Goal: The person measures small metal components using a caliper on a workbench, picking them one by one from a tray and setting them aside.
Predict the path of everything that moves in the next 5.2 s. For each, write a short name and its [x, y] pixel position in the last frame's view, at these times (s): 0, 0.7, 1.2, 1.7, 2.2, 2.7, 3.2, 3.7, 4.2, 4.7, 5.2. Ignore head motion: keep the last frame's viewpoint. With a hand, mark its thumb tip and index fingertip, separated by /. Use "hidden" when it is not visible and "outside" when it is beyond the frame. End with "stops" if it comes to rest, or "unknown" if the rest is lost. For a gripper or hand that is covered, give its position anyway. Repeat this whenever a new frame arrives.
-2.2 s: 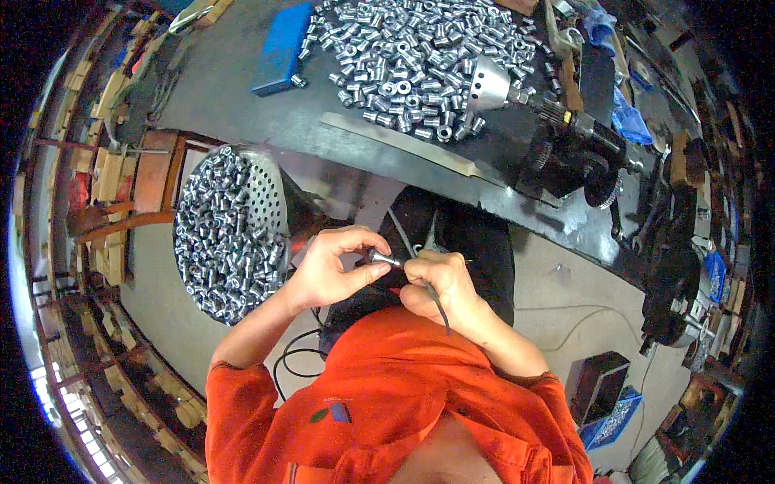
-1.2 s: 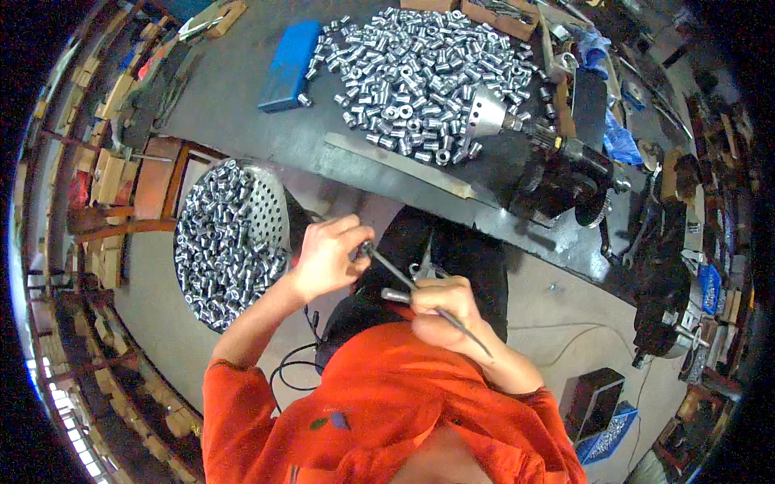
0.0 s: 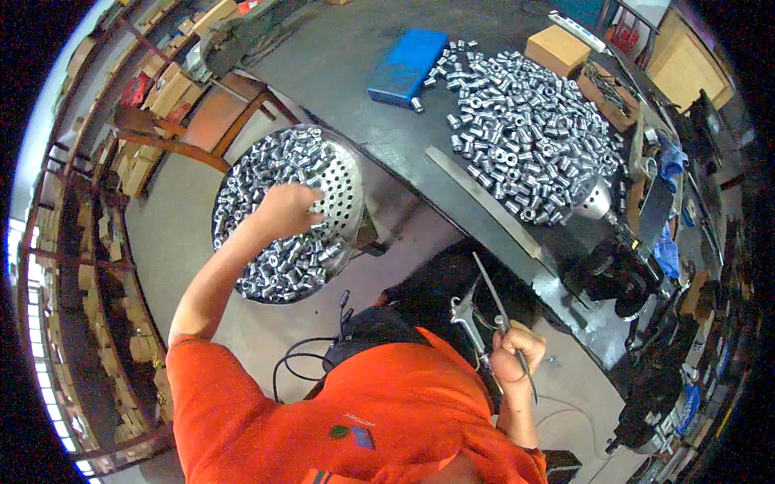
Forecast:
thin metal file: [509, 327] [492, 316] [494, 310] [491, 309] [486, 313] [501, 334] [467, 327] [498, 337] [479, 335] [491, 345] [511, 388]
metal plug gauge: [499, 324] [472, 322] [474, 293] [471, 295] [473, 302] [486, 331] [447, 307] [481, 334] [463, 324] [478, 335] [502, 376]
small steel sleeve: hidden [427, 259] [452, 271] [456, 276] [465, 286] [430, 251] [448, 277] [518, 135] hidden hidden hidden
left hand: [320, 215]/[319, 201] [418, 269]/[429, 252] [445, 284]/[457, 269] [449, 292]/[462, 276] [459, 295]/[472, 283] [430, 255]/[440, 243] [437, 280]/[451, 268] [517, 149]/[528, 129] [518, 152]/[525, 134] [481, 135]/[499, 120] [502, 193]/[507, 181]
right hand: [495, 342]/[510, 352] [475, 338]/[497, 341] [478, 321]/[495, 325] [474, 323]/[490, 327] [470, 326]/[485, 330] [482, 356]/[505, 357] [451, 338]/[471, 341] [478, 355]/[496, 362] [459, 352]/[479, 358] [470, 360]/[486, 366] [497, 389]/[500, 400]

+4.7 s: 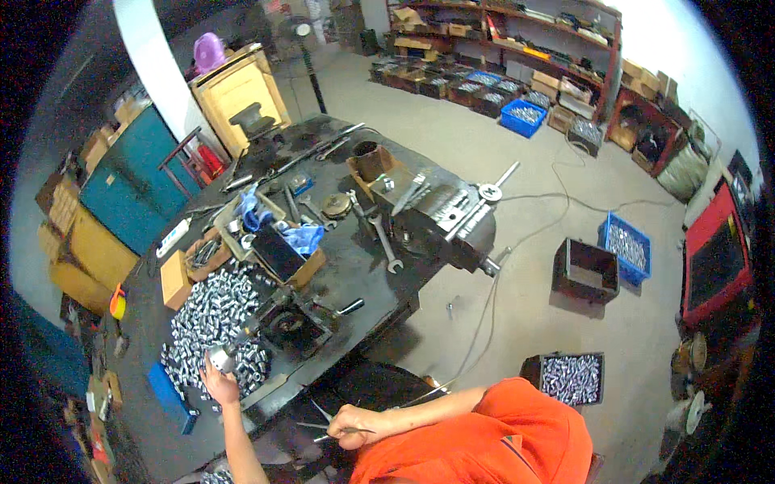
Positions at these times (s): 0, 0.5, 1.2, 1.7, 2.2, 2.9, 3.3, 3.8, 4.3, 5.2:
thin metal file: [337, 428] [406, 398] [391, 413] [395, 415] [406, 404] [414, 398] [345, 432] [318, 444] [307, 432] [299, 426]
metal plug gauge: [323, 438] [390, 407] hidden hidden hidden hidden [341, 442] [310, 454] [299, 441] [294, 442]
silver air blow gun: [347, 424] [347, 424] [356, 443] [364, 450] [358, 449] [358, 434] stops
small steel sleeve: hidden hidden hidden hidden hidden outside [285, 471] [296, 464] [289, 447] [272, 455]
left hand: [225, 374]/[215, 358] [247, 390]/[240, 383] [347, 438]/[341, 433] [355, 456]/[349, 449] [339, 463]/[334, 453] outside [291, 477]/[283, 468] [301, 467]/[296, 457] [295, 449]/[293, 443] [277, 456]/[267, 449]
right hand: [348, 444]/[356, 432] [402, 411]/[415, 408] [388, 426]/[398, 420] [397, 426]/[407, 420] [401, 413]/[412, 409] [408, 408]/[420, 404] [356, 438]/[356, 434] [330, 458]/[328, 449] [316, 444]/[313, 434] [309, 437]/[308, 423]

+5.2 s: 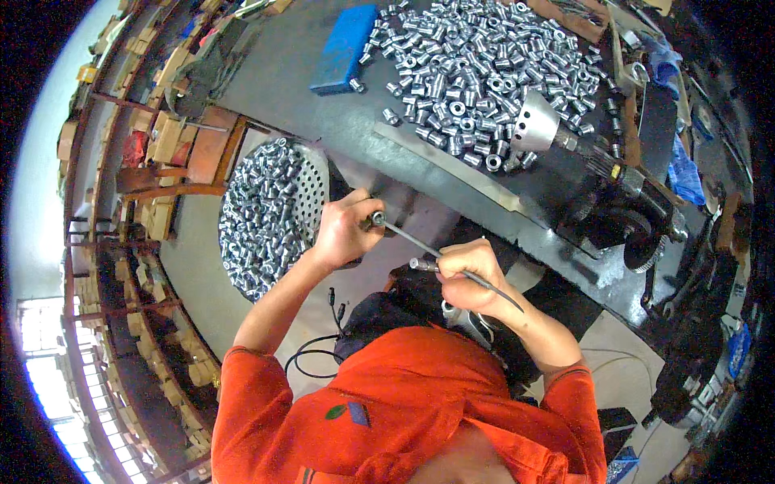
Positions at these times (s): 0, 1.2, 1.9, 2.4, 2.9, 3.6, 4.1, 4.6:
metal plug gauge: [425, 265] [429, 262] [431, 255] [426, 260] [426, 255] [428, 249] [430, 276] [423, 263]
small steel sleeve: hidden hidden [311, 239] [345, 237] [396, 241] [400, 232] [373, 215] [391, 229]
left hand: [378, 225]/[381, 209] [328, 182]/[331, 159] [302, 249]/[308, 236] [347, 250]/[350, 231] [381, 223]/[406, 242] [398, 243]/[399, 228] [375, 223]/[378, 205] [392, 237]/[397, 218]

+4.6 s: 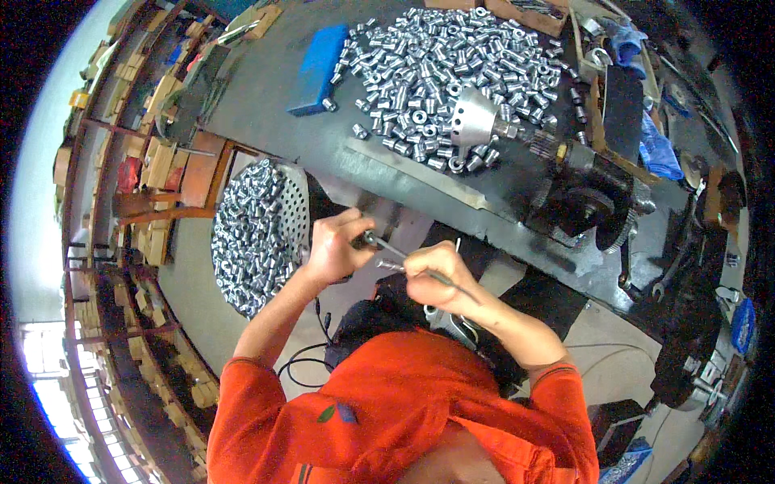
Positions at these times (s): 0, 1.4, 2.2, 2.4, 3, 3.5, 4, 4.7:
metal plug gauge: [394, 265] [407, 254] [398, 257] [401, 253] [406, 272] [398, 277] [411, 266] [406, 264]
small steel sleeve: hidden [278, 258] [381, 254] [385, 246] [351, 219] [361, 202] hidden hidden
left hand: [368, 245]/[371, 226] [280, 267]/[276, 254] [380, 242]/[386, 247] [392, 258]/[390, 245] [354, 225]/[353, 210] [367, 211]/[370, 193] [346, 132]/[345, 111] [277, 259]/[270, 250]
right hand: [412, 285]/[433, 280] [424, 274]/[442, 271] [414, 284]/[432, 273] [413, 281]/[429, 272] [426, 296]/[446, 282] [414, 297]/[429, 287] [422, 288]/[443, 280] [413, 287]/[440, 278]

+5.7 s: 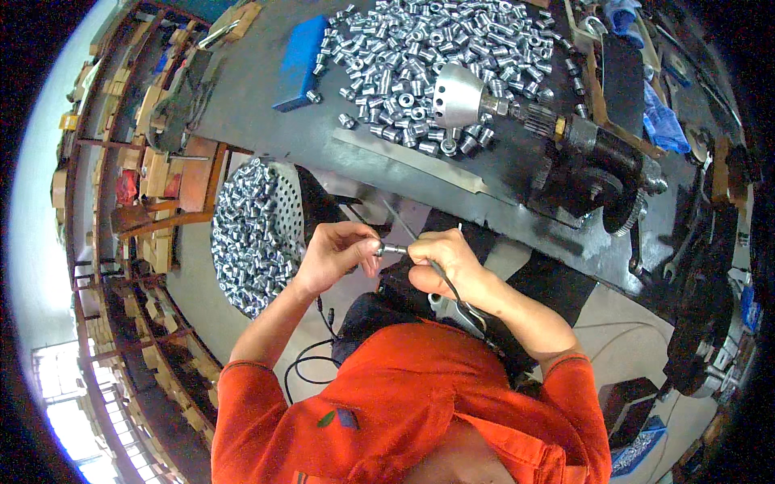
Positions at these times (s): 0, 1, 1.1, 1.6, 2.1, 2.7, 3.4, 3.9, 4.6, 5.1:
thin metal file: [424, 247] [428, 263] [425, 265] [419, 267] [424, 259] [424, 254] [426, 256] [421, 254] [434, 247] [432, 263]
metal plug gauge: [397, 249] [398, 267] [394, 268] [390, 270] [401, 266] [403, 257] [398, 255] [396, 254] [408, 245] [402, 265]
small steel sleeve: [375, 247] [354, 220] [364, 230] [364, 89] hidden hidden hidden hidden hidden hidden
small steel sleeve: hidden hidden hidden hidden hidden [279, 229] [365, 254] [378, 251] [349, 222] [356, 227]
left hand: [375, 243]/[378, 241] [360, 231]/[356, 213] [367, 238]/[366, 220] [366, 101]/[361, 84] [277, 237]/[272, 224] [282, 238]/[276, 229] [357, 239]/[374, 255] [380, 247]/[385, 248] [358, 232]/[358, 219] [359, 234]/[360, 218]
right hand: [413, 281]/[432, 265] [421, 294]/[442, 277] [414, 295]/[434, 277] [410, 294]/[420, 282] [416, 288]/[434, 278] [419, 282]/[436, 274] [416, 283]/[434, 271] [418, 275]/[427, 267] [422, 278]/[445, 264] [421, 289]/[443, 278]

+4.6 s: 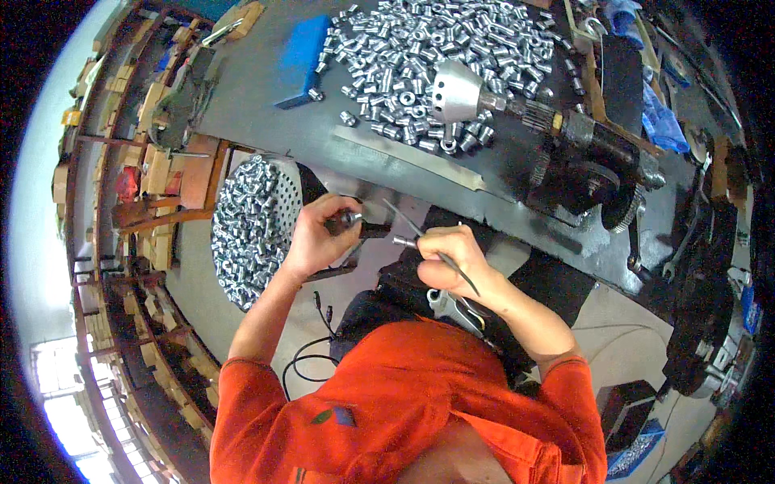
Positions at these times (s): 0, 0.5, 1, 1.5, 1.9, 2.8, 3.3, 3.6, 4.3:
thin metal file: [432, 244] [430, 260] [422, 262] [426, 255] stops
metal plug gauge: [407, 242] [401, 262] [399, 268] [405, 261] [404, 255] [405, 252] [400, 253] stops
small steel sleeve: [349, 219] [355, 224] [347, 139] hidden hidden hidden hidden hidden hidden
small steel sleeve: hidden hidden hidden hidden hidden [276, 226] [362, 251] [362, 246] [382, 244]
left hand: [358, 229]/[358, 216] [358, 232]/[359, 215] [356, 144]/[350, 126] [279, 150]/[277, 139] [267, 238]/[273, 227] [278, 234]/[280, 218] [349, 243]/[364, 241] [350, 231]/[369, 256] [390, 255]/[392, 238]
right hand: [420, 275]/[444, 261] [420, 285]/[441, 275] [416, 290]/[435, 280] [422, 283]/[440, 274] [420, 280]/[439, 270] [417, 278]/[439, 269] [417, 280]/[437, 270] [413, 281]/[430, 270] [413, 274]/[427, 265]

